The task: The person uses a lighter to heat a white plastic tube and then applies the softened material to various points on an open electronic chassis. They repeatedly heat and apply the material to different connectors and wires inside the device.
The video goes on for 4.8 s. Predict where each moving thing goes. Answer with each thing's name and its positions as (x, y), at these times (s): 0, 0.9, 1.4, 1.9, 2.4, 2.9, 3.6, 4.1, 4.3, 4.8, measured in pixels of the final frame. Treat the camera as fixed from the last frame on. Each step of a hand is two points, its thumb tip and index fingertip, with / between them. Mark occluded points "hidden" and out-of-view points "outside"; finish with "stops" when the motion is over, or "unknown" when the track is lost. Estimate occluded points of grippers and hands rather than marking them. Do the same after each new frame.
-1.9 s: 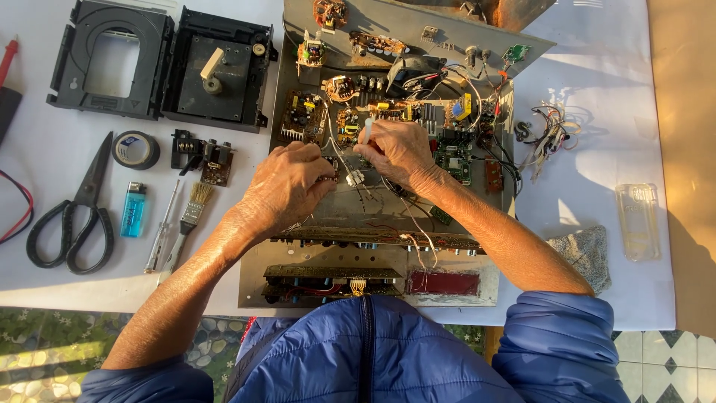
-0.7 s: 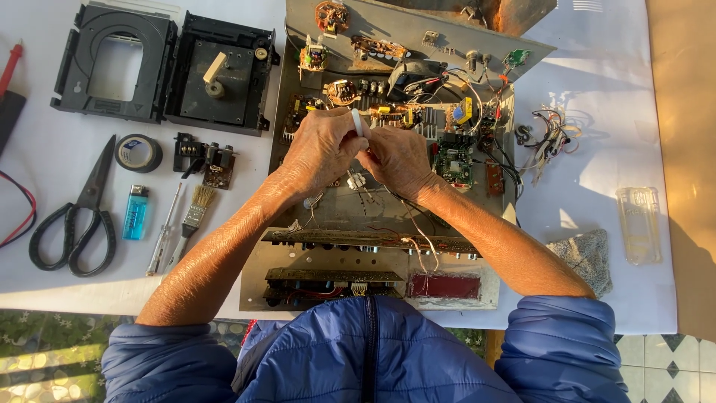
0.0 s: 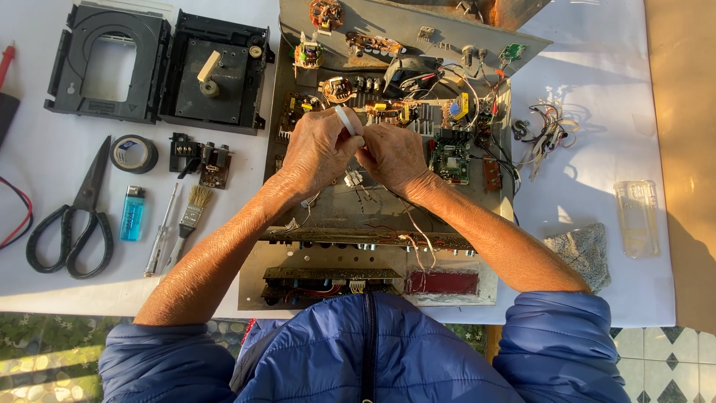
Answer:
white translucent plastic stick: (348, 123) (346, 125) (343, 125) (342, 125) (348, 125) (352, 119) (375, 140) (382, 152) (383, 153) (389, 157)
left hand: (372, 119)/(351, 130) (371, 137)/(356, 138) (366, 135)/(351, 138) (359, 147)/(352, 139) (358, 147)/(353, 142) (359, 144)/(355, 140) (370, 158)/(371, 154) (374, 159)/(378, 154) (372, 161)/(376, 154) (369, 159)/(383, 152)
right hand: (358, 150)/(370, 150) (359, 151)/(370, 152) (360, 143)/(371, 153) (356, 145)/(368, 153) (358, 152)/(368, 152) (370, 151)/(372, 151) (377, 160)/(380, 161) (377, 161)/(385, 164) (375, 159)/(385, 162) (370, 160)/(384, 164)

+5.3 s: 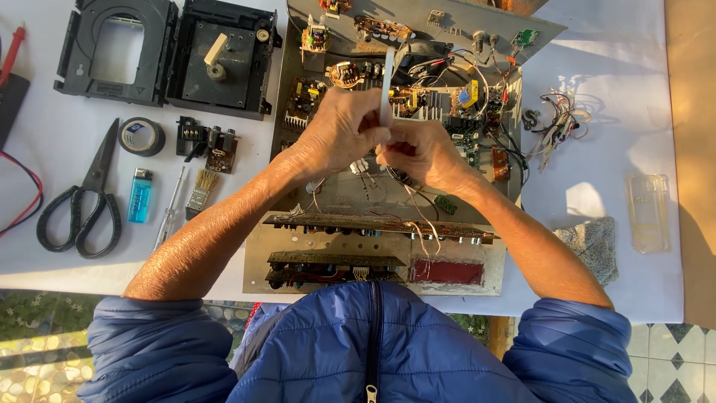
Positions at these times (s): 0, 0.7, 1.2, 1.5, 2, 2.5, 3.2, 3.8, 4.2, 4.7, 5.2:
white translucent plastic stick: (386, 95) (468, 96) (500, 100) (497, 105) (475, 126) (506, 132) (525, 150) (494, 198) (462, 209) (480, 236) (534, 249)
left hand: (385, 126)/(387, 125) (400, 175)/(409, 177) (410, 176)/(415, 174) (415, 171)/(418, 176) (416, 175)/(419, 178) (418, 179)/(415, 170) (427, 198)/(420, 159) (430, 165)/(435, 177) (411, 148)/(411, 155) (443, 179)/(444, 195) (445, 234)/(457, 237)
right hand: (373, 153)/(376, 153) (423, 149)/(420, 143) (425, 158)/(426, 150) (434, 152)/(429, 146) (443, 153)/(432, 153) (456, 155)/(444, 152) (461, 163)/(456, 158) (440, 173)/(445, 169) (457, 212)/(458, 206) (467, 217)/(468, 211) (528, 234)/(528, 228)

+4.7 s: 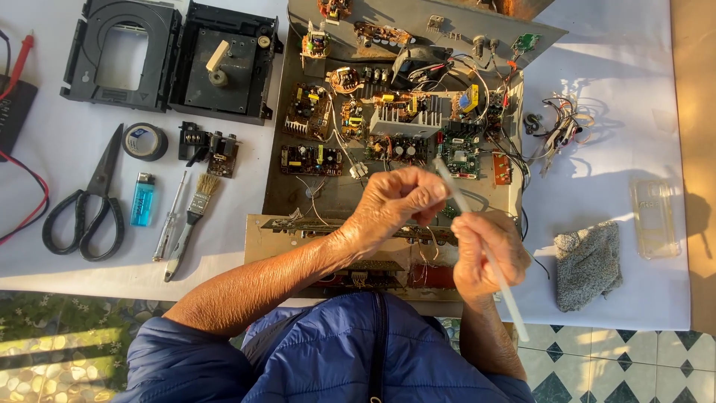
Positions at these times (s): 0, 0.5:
white translucent plastic stick: (480, 242) (536, 255)
left hand: (441, 185)/(442, 201) (444, 240)/(456, 243)
right hand: (466, 223)/(468, 217) (529, 240)/(529, 233)

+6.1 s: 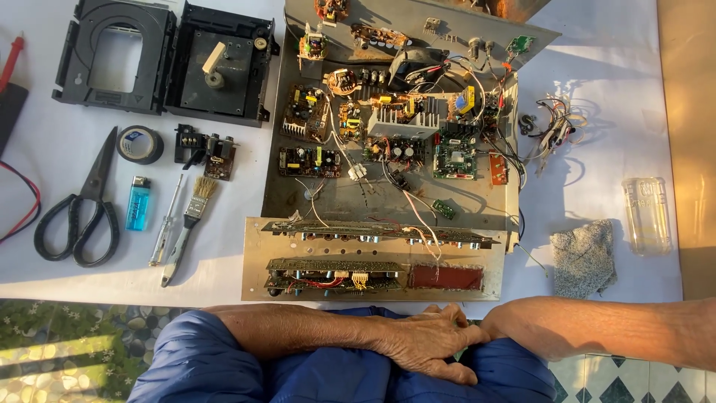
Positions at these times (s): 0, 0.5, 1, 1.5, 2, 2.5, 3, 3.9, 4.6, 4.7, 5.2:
white translucent plastic stick: hidden hidden hidden (641, 223) (530, 283) (551, 279) (559, 252) (558, 261) (547, 214) (534, 203) (507, 199)
blue lighter: (138, 204) (138, 204) (138, 204) (138, 204) (138, 204) (138, 204) (138, 204) (155, 192) (275, 188) (327, 188) (402, 195)
left hand: (472, 378)/(489, 343) (473, 362)/(486, 341) (468, 361)/(477, 351) (461, 365)/(462, 366) (453, 370)/(458, 379) (408, 382)/(426, 378) (121, 196)/(122, 186) (159, 198)/(147, 186) (285, 196)/(298, 178) (337, 197)/(343, 177) (415, 205)/(427, 188)

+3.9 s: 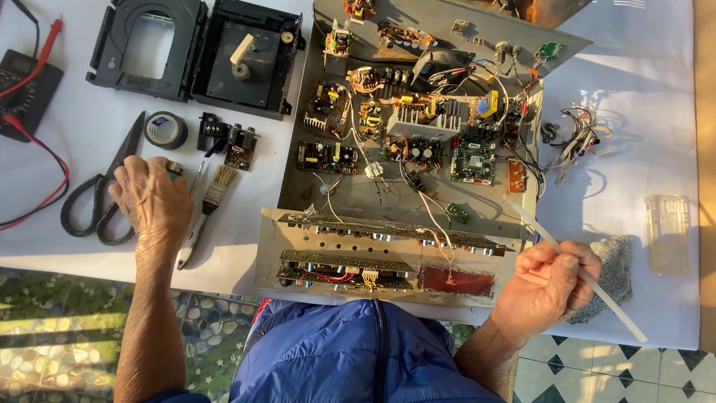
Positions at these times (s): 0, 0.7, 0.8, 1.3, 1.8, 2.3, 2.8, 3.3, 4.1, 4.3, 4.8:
white translucent plastic stick: (572, 265) (564, 216) (551, 205) (523, 200) (535, 207) (554, 206) (543, 195) (537, 192) stops
blue lighter: (172, 174) (291, 173) (342, 177) (417, 189) (410, 194) (430, 188) (435, 181) (432, 179) (436, 178) (435, 178) (432, 174)
left hand: (176, 180)/(165, 168) (300, 181)/(314, 164) (351, 186)/(359, 166) (429, 199)/(442, 183) (433, 192)/(428, 204) (454, 185)/(449, 196) (462, 180)/(450, 187) (457, 179)/(447, 184) (461, 183)/(449, 183) (462, 184)/(450, 179) (460, 188)/(450, 173)
right hand: (569, 257)/(565, 251) (575, 219)/(563, 207) (562, 206)/(556, 201) (542, 204)/(528, 199) (537, 211)/(535, 201) (563, 209)/(556, 202) (551, 194)/(546, 187) (545, 193)/(539, 188) stops

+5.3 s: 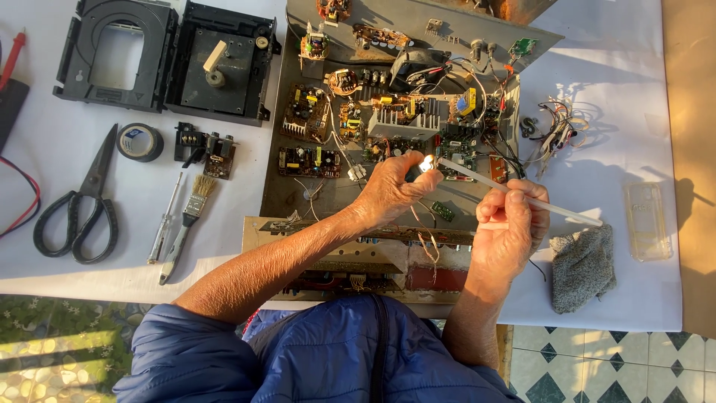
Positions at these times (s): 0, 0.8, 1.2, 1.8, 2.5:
white translucent plastic stick: (517, 194) (572, 211) (548, 202) (507, 188) (474, 167)
blue lighter: (415, 174) (149, 184) (150, 200) (155, 211) (155, 211)
left hand: (443, 191)/(433, 169) (160, 187)/(136, 182) (156, 204)/(139, 184) (351, 153)/(348, 131) (409, 131)/(418, 123)
right hand: (515, 192)/(516, 187) (573, 206)/(571, 207) (552, 200)/(549, 196) (490, 185)/(487, 175) (467, 159)/(460, 159)

